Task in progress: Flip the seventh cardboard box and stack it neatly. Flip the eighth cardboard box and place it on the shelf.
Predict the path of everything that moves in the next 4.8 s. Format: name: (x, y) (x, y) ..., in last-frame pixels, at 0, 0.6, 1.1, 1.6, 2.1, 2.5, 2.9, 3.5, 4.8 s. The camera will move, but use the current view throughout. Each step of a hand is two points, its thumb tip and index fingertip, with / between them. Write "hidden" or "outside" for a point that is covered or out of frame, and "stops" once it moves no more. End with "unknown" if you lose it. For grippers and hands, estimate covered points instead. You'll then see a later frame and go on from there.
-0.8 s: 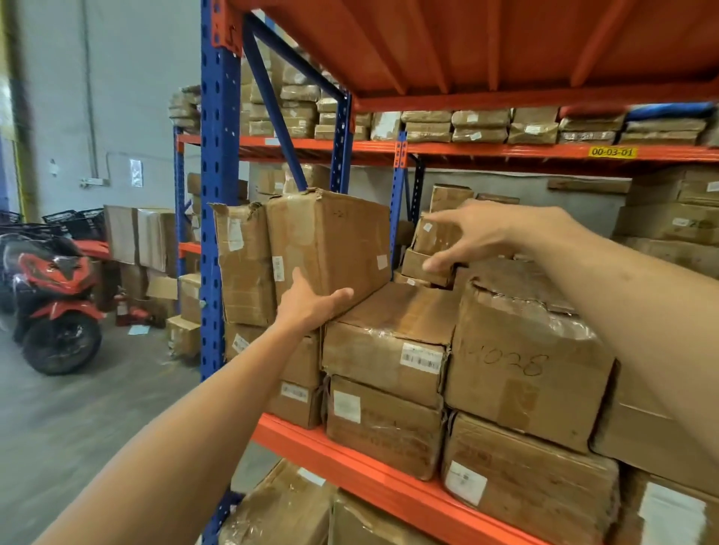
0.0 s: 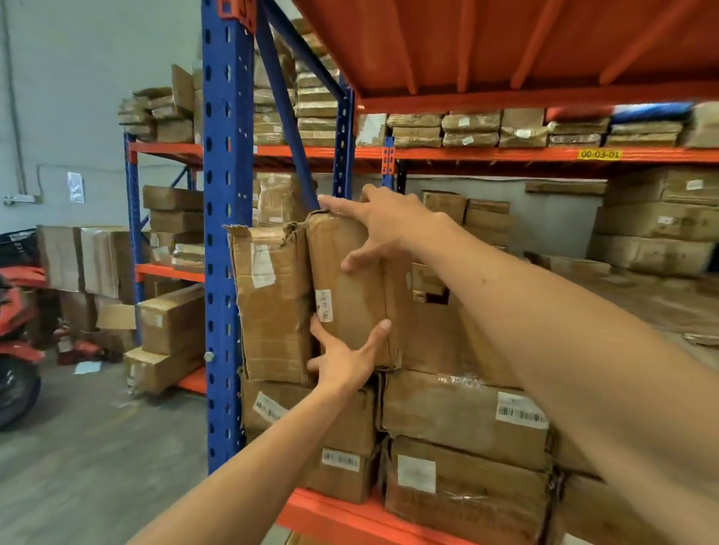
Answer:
cardboard box with small barcode label: (357, 287) (435, 284) (459, 323) (465, 322) (463, 323) (469, 323) (455, 326) stops
worn cardboard box with torn white label: (273, 301) (273, 301) (273, 301) (273, 301) (273, 301) (273, 301) (301, 303) (268, 305) (425, 257)
left hand: (389, 319)/(310, 312) (430, 338)/(400, 266) (420, 366)/(430, 285) (433, 360)/(442, 288) (428, 379)/(441, 291) (412, 374)/(406, 282) (319, 335)/(250, 274) (330, 359)/(246, 318) (411, 288)/(382, 175)
right hand: (340, 267)/(322, 195) (460, 288)/(472, 218) (489, 349)/(536, 304) (506, 341)/(523, 296) (505, 346)/(529, 301) (510, 337)/(521, 292) (335, 268)/(343, 212) (238, 289)/(260, 238) (466, 287)/(511, 186)

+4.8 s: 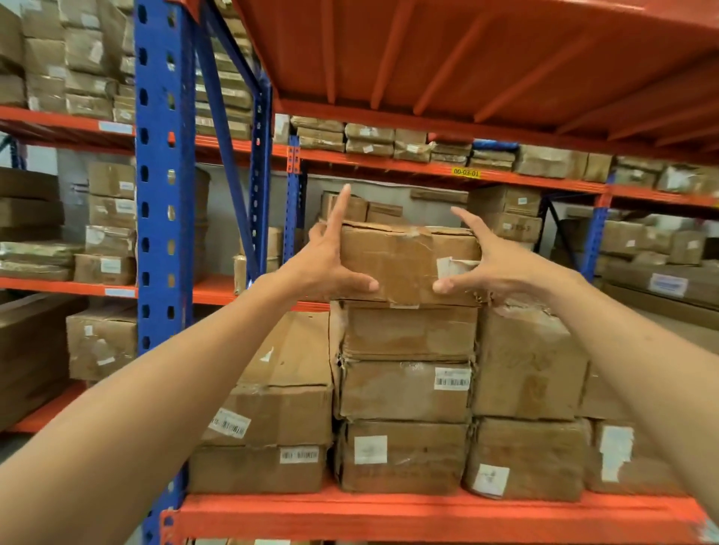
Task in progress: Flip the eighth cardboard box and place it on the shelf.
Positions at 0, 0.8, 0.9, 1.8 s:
worn cardboard box with torn white label: (407, 263) (271, 246) (271, 244) (261, 341)
left hand: (380, 288)/(350, 189) (233, 262)/(247, 201) (231, 255)/(252, 194) (221, 369)/(241, 310)
right hand: (429, 285)/(451, 206) (304, 272)/(330, 223) (303, 270)/(333, 226) (292, 372)/(299, 303)

